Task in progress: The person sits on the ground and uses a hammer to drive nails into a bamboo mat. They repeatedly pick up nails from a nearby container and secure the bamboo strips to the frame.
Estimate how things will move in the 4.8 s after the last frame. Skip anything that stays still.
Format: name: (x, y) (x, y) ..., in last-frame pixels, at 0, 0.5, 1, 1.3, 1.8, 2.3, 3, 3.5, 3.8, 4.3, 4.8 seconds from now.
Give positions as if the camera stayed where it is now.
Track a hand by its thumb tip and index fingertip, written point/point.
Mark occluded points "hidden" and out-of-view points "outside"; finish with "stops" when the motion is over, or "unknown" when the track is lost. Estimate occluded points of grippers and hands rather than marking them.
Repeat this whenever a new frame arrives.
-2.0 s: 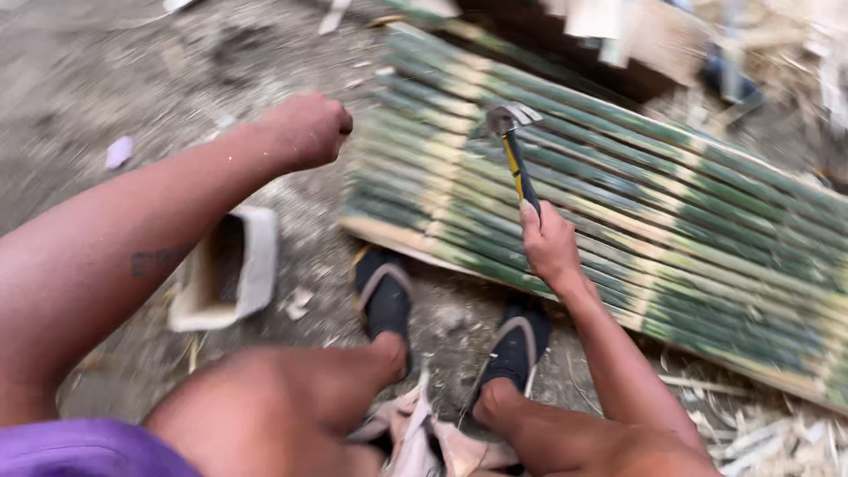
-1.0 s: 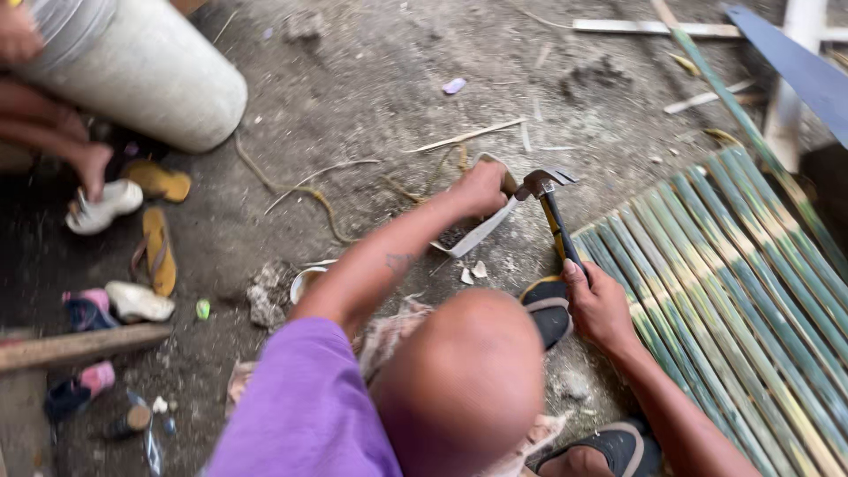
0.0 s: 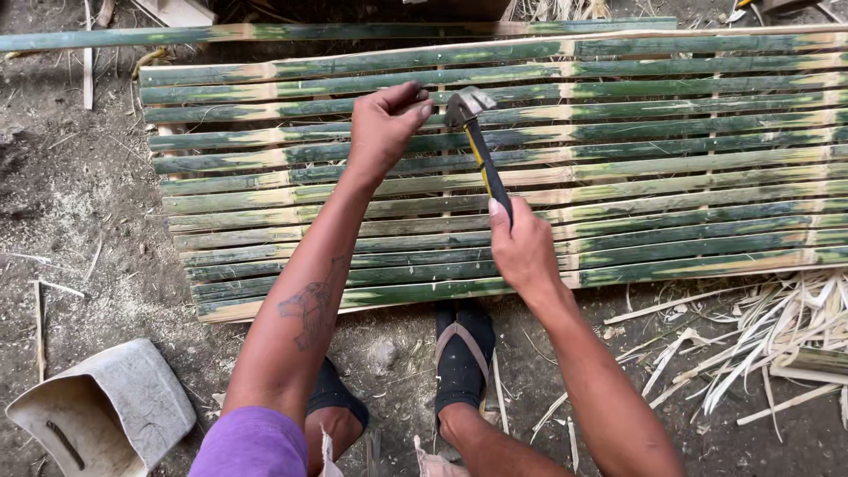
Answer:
claw hammer with yellow and black handle: (482, 152) (506, 157) (508, 150) (504, 152) (483, 151) (501, 148) (250, 372) (210, 367) (202, 377) (172, 367) (224, 331)
small metal nail: (433, 102) (448, 115) (448, 117) (444, 112) hidden hidden hidden hidden hidden hidden hidden
left hand: (428, 102)/(427, 82) (445, 117)/(442, 111) (450, 120)/(447, 114) (427, 126)/(426, 108) (426, 122)/(423, 109) (429, 113)/(422, 92) (109, 358)/(115, 338) (159, 355)/(155, 350) (171, 369)/(164, 352) (149, 344)/(147, 338) (136, 333)/(128, 323)
right hand: (495, 204)/(501, 211) (514, 214)/(508, 230) (512, 207)/(514, 214) (514, 206)/(515, 215) (498, 191)/(507, 199) (506, 190)/(512, 199) (294, 379)/(319, 346) (247, 394)/(273, 382) (235, 406)/(268, 394) (208, 395)/(242, 378) (264, 363)/(284, 365)

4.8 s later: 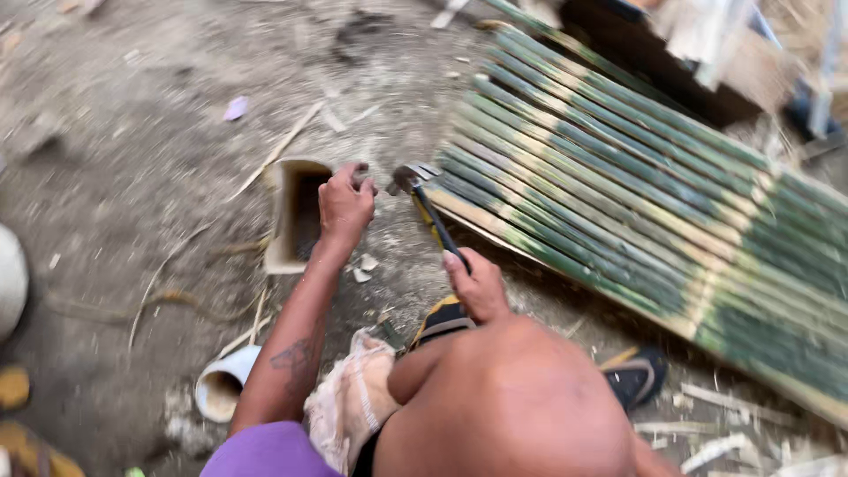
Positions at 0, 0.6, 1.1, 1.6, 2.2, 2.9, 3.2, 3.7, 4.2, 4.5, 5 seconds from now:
claw hammer with yellow and black handle: (432, 216) (657, 235) (662, 226) (734, 228) (669, 230) (381, 212) (373, 218) (387, 220) (646, 242) (667, 247) (666, 238)
left hand: (369, 181)/(365, 171) (645, 179)/(646, 175) (634, 188)/(642, 185) (619, 185)/(629, 175) (629, 163)/(633, 153) (333, 205)/(328, 193) (336, 215)/(325, 203) (324, 195)/(323, 197) (591, 196)/(592, 193) (630, 199)/(633, 193) (623, 200)/(626, 193)
right hand: (448, 254)/(446, 269) (642, 261)/(641, 276) (651, 264)/(643, 273) (700, 270)/(682, 282) (650, 260)/(647, 273) (408, 248)/(418, 257) (393, 252)/(408, 261) (412, 257)/(422, 265) (632, 280)/(625, 291) (657, 282)/(645, 293) (650, 274)/(636, 283)

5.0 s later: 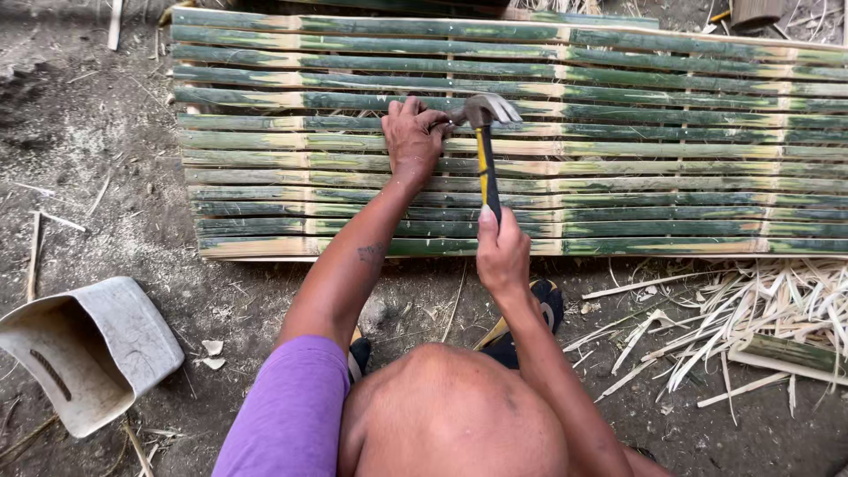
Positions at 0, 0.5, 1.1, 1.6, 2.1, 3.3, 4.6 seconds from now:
claw hammer with yellow and black handle: (486, 159) (486, 169) (490, 149) (475, 172) (331, 234) (212, 280) (260, 132)
green bamboo slat mat: (510, 139) (510, 139) (510, 139) (510, 139) (507, 139) (490, 165) (490, 165)
left hand: (444, 128)/(443, 120) (423, 130)/(420, 115) (421, 127)/(422, 115) (219, 145)/(169, 134) (241, 216)/(229, 205) (130, 289)/(126, 284) (187, 120)/(184, 109)
right hand: (485, 207)/(484, 218) (489, 199)/(471, 217) (492, 200)/(499, 210) (473, 215)/(478, 223) (348, 268)/(364, 265) (248, 311)/(274, 305) (283, 168)/(308, 171)

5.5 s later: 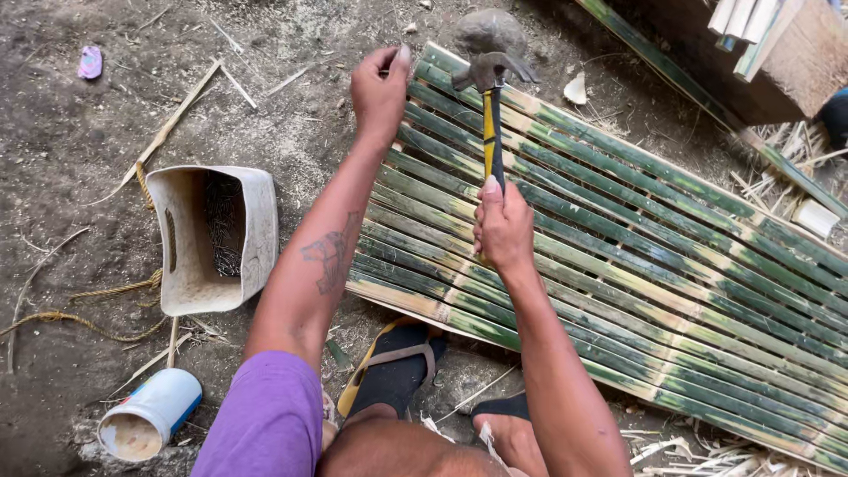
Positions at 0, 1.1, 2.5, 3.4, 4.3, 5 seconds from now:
claw hammer with yellow and black handle: (492, 130) (534, 105) (343, 230) (469, 144) (479, 120) (466, 125)
small metal nail: hidden hidden hidden (417, 66) (428, 87) (425, 86)
left hand: (412, 51)/(412, 57) (422, 45)/(419, 71) (233, 214)/(231, 211) (417, 72)/(417, 68) (429, 87)/(431, 84) (421, 86)/(419, 81)
right hand: (492, 182)/(484, 199) (495, 163)/(494, 169) (365, 278)/(376, 283) (470, 189)/(477, 210) (479, 189)/(477, 210) (463, 180)/(461, 202)

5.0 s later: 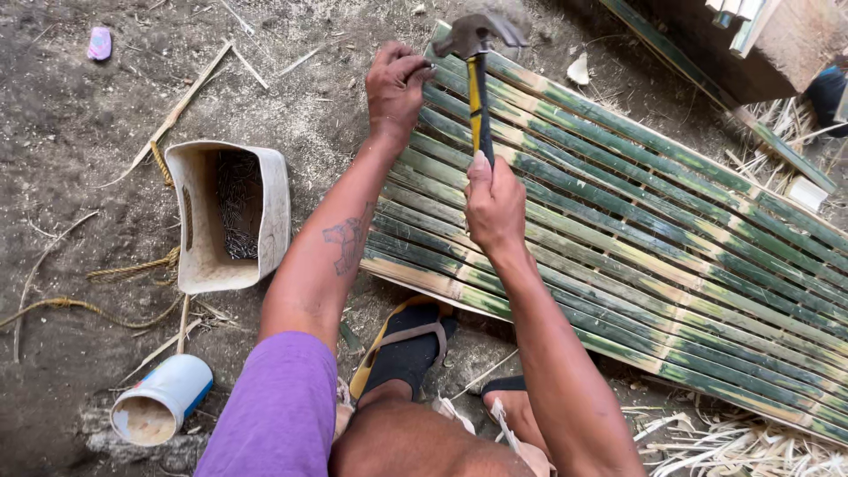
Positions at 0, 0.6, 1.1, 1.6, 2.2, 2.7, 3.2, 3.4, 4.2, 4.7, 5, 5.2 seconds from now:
claw hammer with yellow and black handle: (478, 101) (475, 126) (497, 100) (465, 96) (516, 69) (455, 111) (345, 215) (394, 194) (471, 169) (454, 167) (523, 189) (453, 177)
small metal nail: hidden hidden hidden hidden hidden hidden hidden hidden (389, 124) (415, 122) stops
left hand: (430, 68)/(428, 62) (429, 38)/(419, 54) (432, 38)/(426, 54) (431, 37)/(424, 59) (280, 99)/(282, 102) (274, 194)/(255, 187) (244, 195)/(236, 204) (224, 200)/(232, 201) (388, 126)/(392, 116) (411, 127)/(413, 121) (403, 123)/(402, 124) (404, 114)/(404, 118)
right hand: (476, 154)/(473, 178) (479, 181)/(477, 200) (476, 163)/(477, 174) (472, 132)/(478, 166) (507, 132)/(509, 151) (461, 161)/(473, 174) (374, 258)/(390, 259) (415, 242)/(427, 246) (474, 210)/(483, 224) (465, 217)/(474, 229) (484, 245)/(477, 242) (447, 225)/(453, 229)

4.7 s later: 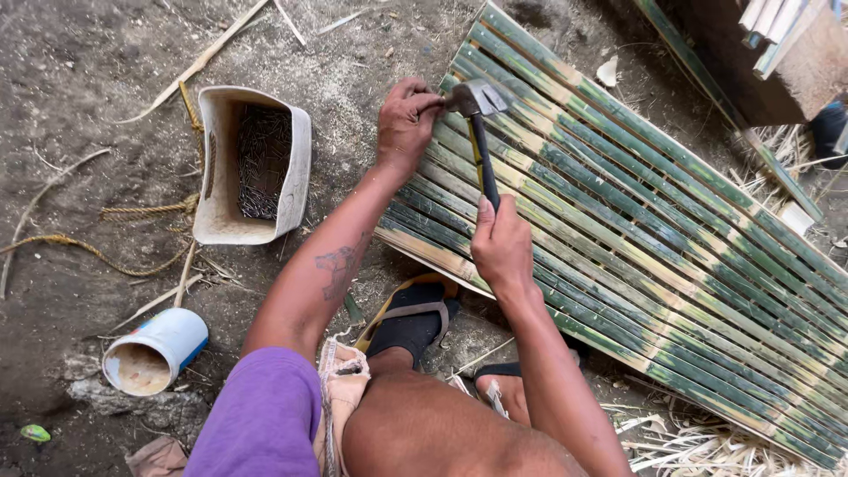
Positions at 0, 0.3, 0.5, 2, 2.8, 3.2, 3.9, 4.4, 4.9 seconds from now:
claw hammer with yellow and black handle: (481, 150) (553, 174) (479, 159) (339, 183) (368, 183) (370, 183) (429, 153) (500, 132) (506, 118)
left hand: (440, 106)/(443, 100) (430, 102)/(428, 104) (433, 94)/(431, 97) (288, 157)/(286, 142) (275, 165)/(270, 157) (270, 133)/(269, 128) (340, 100)/(344, 103) (452, 86)/(455, 76) (454, 82)/(455, 79)
right hand: (486, 200)/(491, 213) (510, 225)/(499, 223) (469, 204)/(471, 211) (371, 229)/(377, 226) (386, 233)/(394, 244) (390, 234)/(395, 240) (441, 206)/(444, 213) (499, 182)/(502, 200) (500, 171)/(498, 188)

